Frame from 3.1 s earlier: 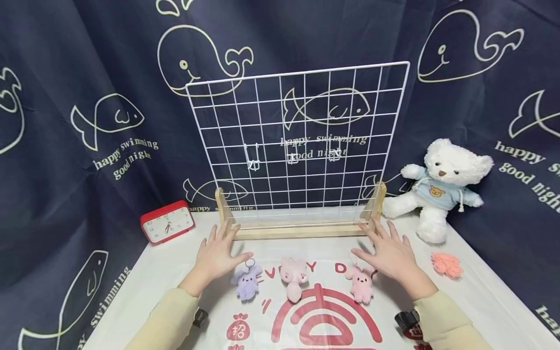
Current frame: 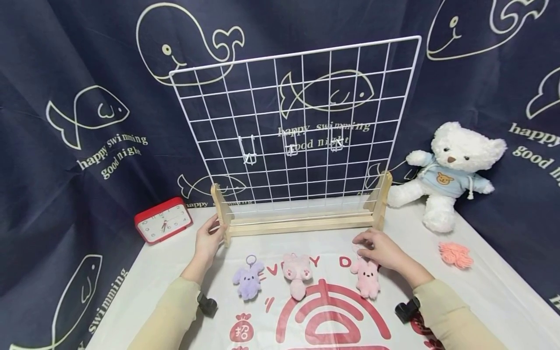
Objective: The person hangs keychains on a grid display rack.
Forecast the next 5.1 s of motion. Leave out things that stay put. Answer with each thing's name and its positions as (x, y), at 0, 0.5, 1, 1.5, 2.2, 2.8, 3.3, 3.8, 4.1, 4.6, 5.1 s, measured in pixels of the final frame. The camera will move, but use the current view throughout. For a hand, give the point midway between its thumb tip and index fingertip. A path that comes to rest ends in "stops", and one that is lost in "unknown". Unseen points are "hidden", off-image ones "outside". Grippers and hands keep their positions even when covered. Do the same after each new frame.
pink plush bunny keychain: (367, 278) (367, 277) (367, 277) (366, 277) (368, 269) (359, 248) (356, 232) (349, 212) (349, 202) (348, 193) (344, 189)
right hand: (362, 249) (362, 248) (363, 249) (360, 246) (363, 232) (363, 217) (361, 201) (358, 181) (357, 171) (356, 160) (353, 153)

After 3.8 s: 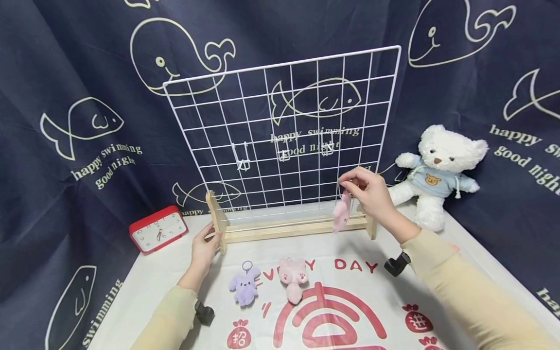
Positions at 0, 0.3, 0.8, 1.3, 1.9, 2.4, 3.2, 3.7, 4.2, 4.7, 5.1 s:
pink plush bunny keychain: (341, 213) (341, 204) (338, 195) (335, 191) (334, 184) (333, 183) (328, 182) stops
right hand: (348, 183) (347, 173) (345, 162) (342, 156) (341, 147) (341, 147) (337, 145) (340, 144) (350, 150) (353, 170) (354, 187)

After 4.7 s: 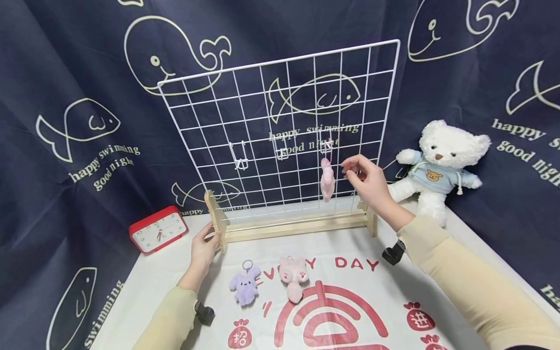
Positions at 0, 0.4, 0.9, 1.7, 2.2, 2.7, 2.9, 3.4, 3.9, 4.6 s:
right hand: (352, 168) (354, 186) (347, 209) (309, 238) (295, 252) (293, 257) stops

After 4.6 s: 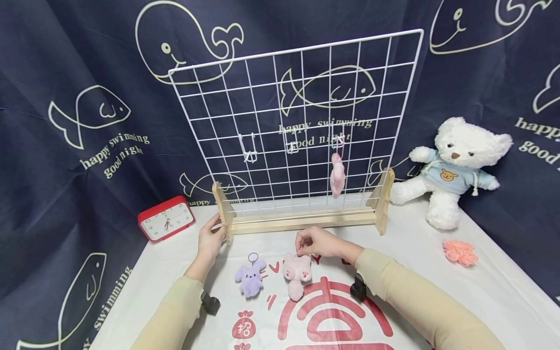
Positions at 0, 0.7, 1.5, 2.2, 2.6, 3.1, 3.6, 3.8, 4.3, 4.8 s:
pale pink big-headed plush keychain: (297, 273) (296, 265) (298, 253) (297, 238) (296, 229) (296, 219) (297, 208) (297, 203) (294, 194) (292, 183)
right hand: (303, 254) (302, 241) (303, 230) (302, 219) (301, 211) (302, 201) (302, 188) (303, 183) (301, 172) (299, 159)

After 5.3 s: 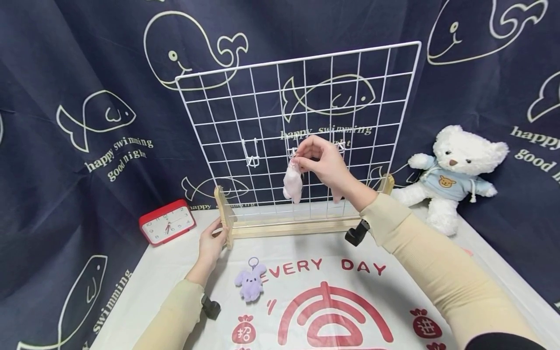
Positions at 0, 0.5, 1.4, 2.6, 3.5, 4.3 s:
right hand: (301, 157) (301, 157) (301, 155) (305, 154) (313, 167) (291, 211)

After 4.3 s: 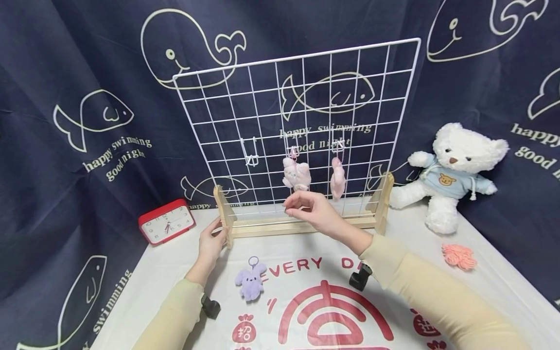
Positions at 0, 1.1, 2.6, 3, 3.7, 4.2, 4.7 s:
right hand: (291, 210) (268, 245) (256, 258) (257, 260) (257, 260) (258, 258) (258, 256)

